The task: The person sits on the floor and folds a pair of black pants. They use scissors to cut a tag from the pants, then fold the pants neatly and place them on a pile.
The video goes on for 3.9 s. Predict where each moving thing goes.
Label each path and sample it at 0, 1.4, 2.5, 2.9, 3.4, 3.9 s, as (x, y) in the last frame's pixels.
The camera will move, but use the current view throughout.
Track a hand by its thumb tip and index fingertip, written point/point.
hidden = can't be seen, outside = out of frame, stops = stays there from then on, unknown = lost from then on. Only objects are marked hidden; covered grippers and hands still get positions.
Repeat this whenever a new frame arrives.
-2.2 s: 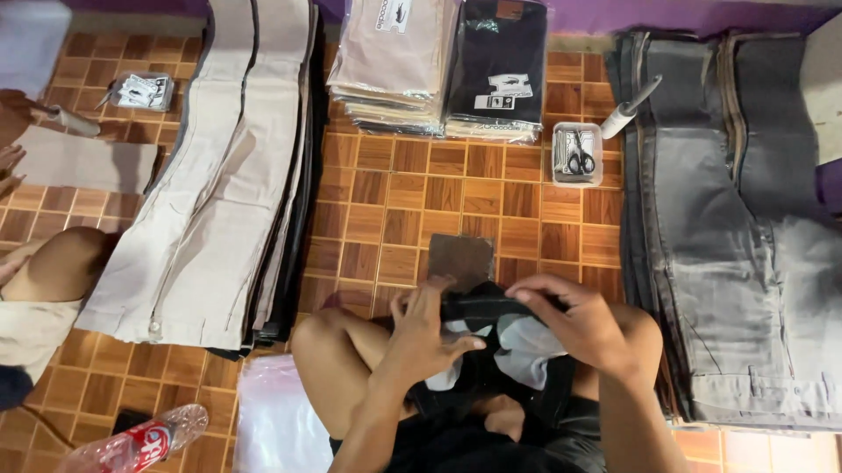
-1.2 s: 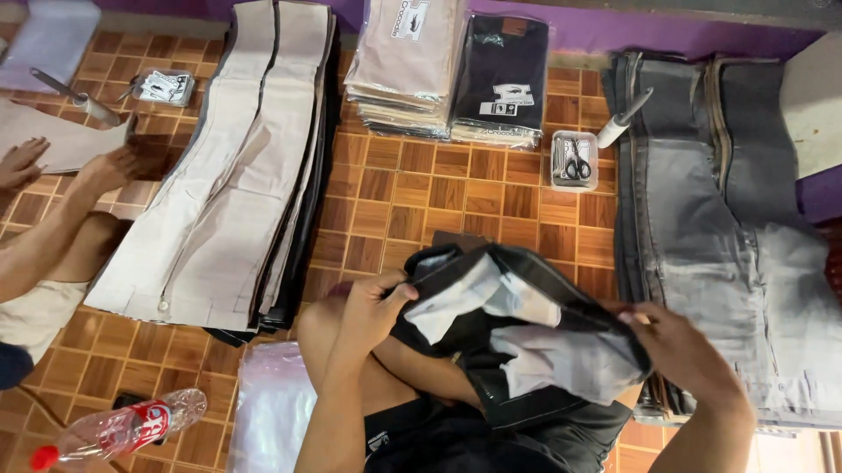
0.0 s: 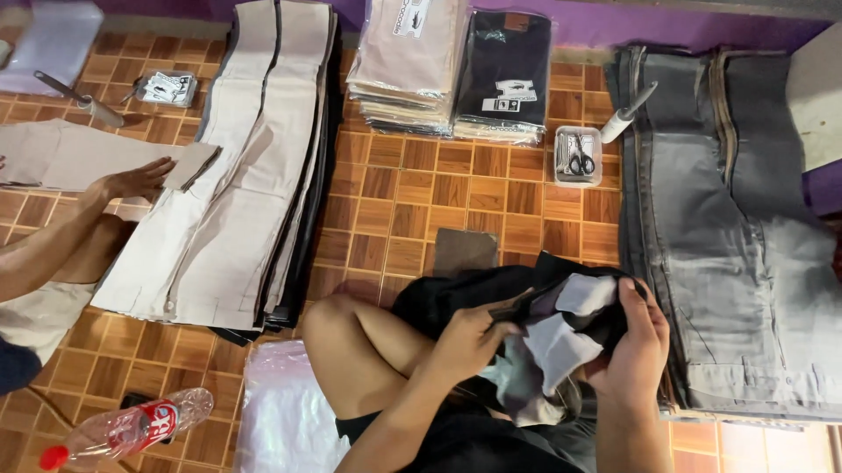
black pants: (526, 328) (467, 320) (524, 322) (481, 309) (477, 317) (478, 316)
left hand: (508, 329)/(523, 315) (504, 352)/(496, 362) (491, 299)/(495, 306) (460, 284)/(463, 317) (458, 309)/(453, 340) (484, 325)/(477, 356)
right hand: (631, 288)/(618, 286) (517, 319)/(510, 317) (647, 275)/(614, 295) (571, 288)/(575, 268) (569, 283)/(561, 281) (517, 297)/(504, 306)

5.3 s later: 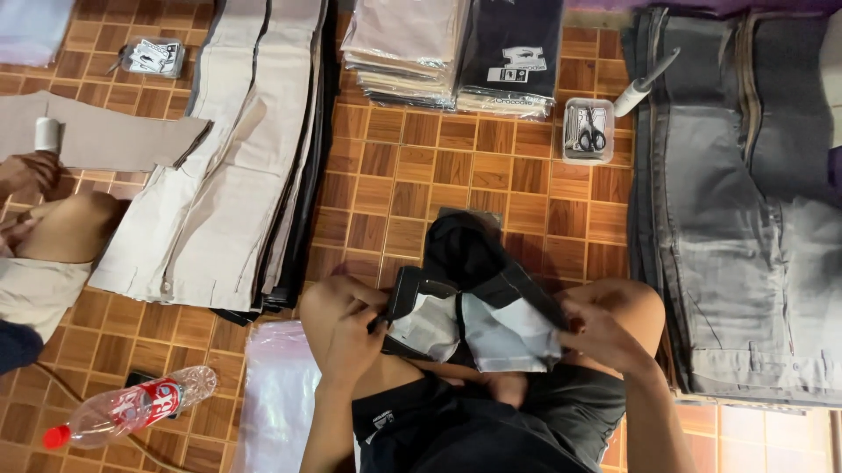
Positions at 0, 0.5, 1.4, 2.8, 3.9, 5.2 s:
black pants: (474, 296) (482, 292) (474, 328) (548, 279) (474, 345) (454, 228)
left hand: (384, 323)/(383, 308) (441, 327)/(426, 329) (437, 363)/(442, 359) (420, 271)/(424, 246) (256, 293)/(249, 279) (448, 245)/(448, 226)
right hand: (542, 334)/(552, 311) (555, 328)/(565, 320) (526, 264)/(528, 256) (723, 315)/(723, 300) (816, 418)/(806, 402) (524, 253)/(543, 244)

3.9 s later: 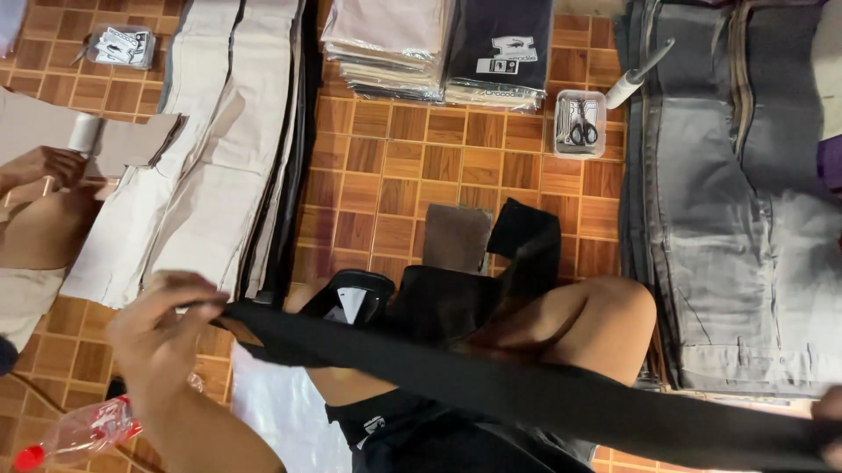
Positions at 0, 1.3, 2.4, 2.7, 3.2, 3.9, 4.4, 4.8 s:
black pants: (460, 348) (442, 222) (437, 221) (435, 219) (428, 218) (442, 210) (430, 223) (419, 232)
small plastic tub with scissors and tags: (579, 124) (579, 124) (579, 124) (579, 124) (576, 69) (584, 74) stops
left hand: (230, 304)/(222, 290) (435, 241)/(436, 222) (398, 204)/(417, 173) (425, 254)/(418, 220) (429, 255)/(416, 212) (374, 231)/(383, 197) (451, 299)/(450, 285) (501, 319)/(507, 293)
right hand: (791, 414)/(782, 398) (512, 248)/(532, 238) (654, 212)/(650, 186) (581, 227)/(587, 222) (566, 146)/(568, 141) (537, 253)/(544, 232) (550, 243)/(558, 243) (539, 323)/(535, 311)

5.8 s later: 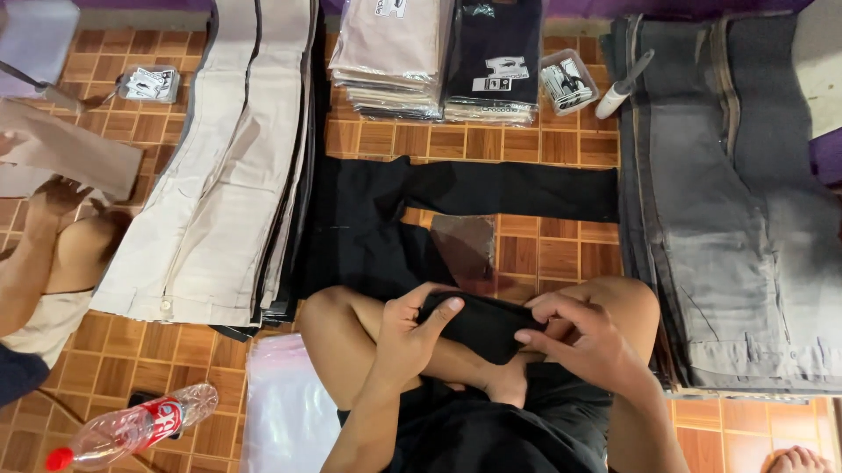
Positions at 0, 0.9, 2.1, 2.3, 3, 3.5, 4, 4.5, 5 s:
left hand: (459, 303)/(463, 300) (457, 291)/(458, 266) (449, 285)/(467, 312) (447, 281)/(465, 313) (490, 335)/(501, 335) (399, 278)/(452, 255) (350, 278)/(393, 253) (367, 276)/(415, 251) (377, 280)/(426, 258)
right hand: (527, 339)/(541, 326) (566, 284)/(571, 279) (563, 286)/(552, 311) (565, 282)/(557, 312) (587, 273)/(583, 294) (531, 295)/(523, 269) (487, 288)/(480, 299) (501, 288)/(499, 293) (488, 295)/(488, 296)

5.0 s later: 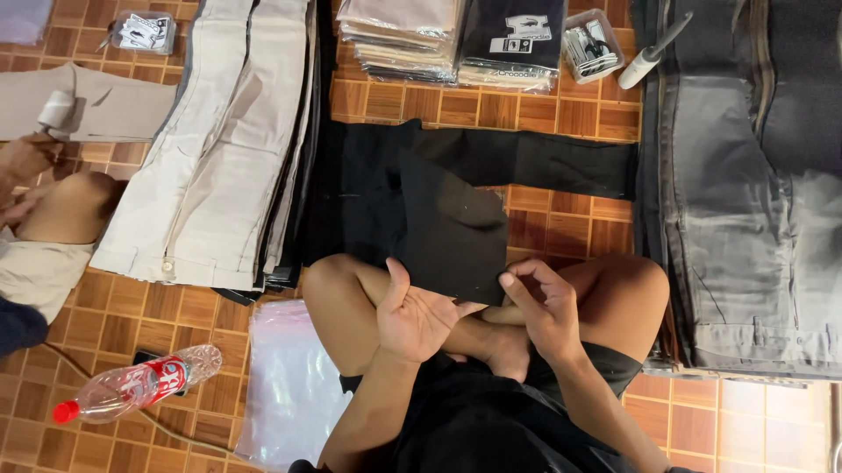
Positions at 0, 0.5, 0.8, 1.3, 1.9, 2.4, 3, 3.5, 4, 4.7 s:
left hand: (388, 257)/(441, 238) (382, 255)/(434, 234) (399, 260)/(446, 236) (401, 261)/(448, 238) (410, 258)/(462, 239) (404, 253)/(452, 232) (431, 277)/(454, 286) (406, 264)/(451, 244) (410, 267)/(455, 247) (401, 256)/(456, 260)
right hand: (501, 277)/(501, 278) (511, 279)/(505, 281) (490, 293)/(495, 285) (495, 292)/(499, 287) (496, 281)/(496, 278) (499, 288)/(501, 279) (488, 281)/(492, 272) (492, 278)/(498, 282) (494, 281)/(500, 276) (509, 283)/(507, 292)

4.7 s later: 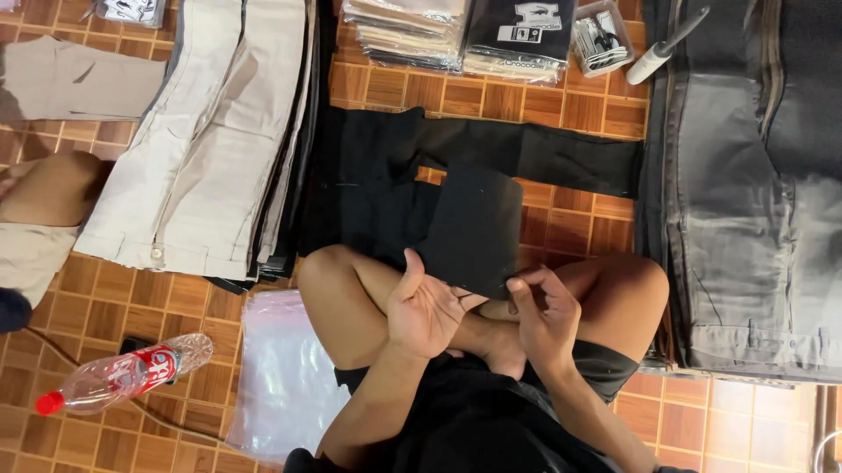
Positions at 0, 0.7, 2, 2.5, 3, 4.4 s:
left hand: (404, 247)/(462, 254) (416, 252)/(457, 308) (496, 300)/(506, 309) (508, 297)/(506, 301) (447, 251)/(453, 247) (457, 258)/(467, 251)
right hand: (512, 279)/(509, 288) (526, 267)/(520, 278) (510, 313)/(533, 349) (500, 350)/(512, 355) (536, 286)/(537, 276) (591, 268)/(568, 285)

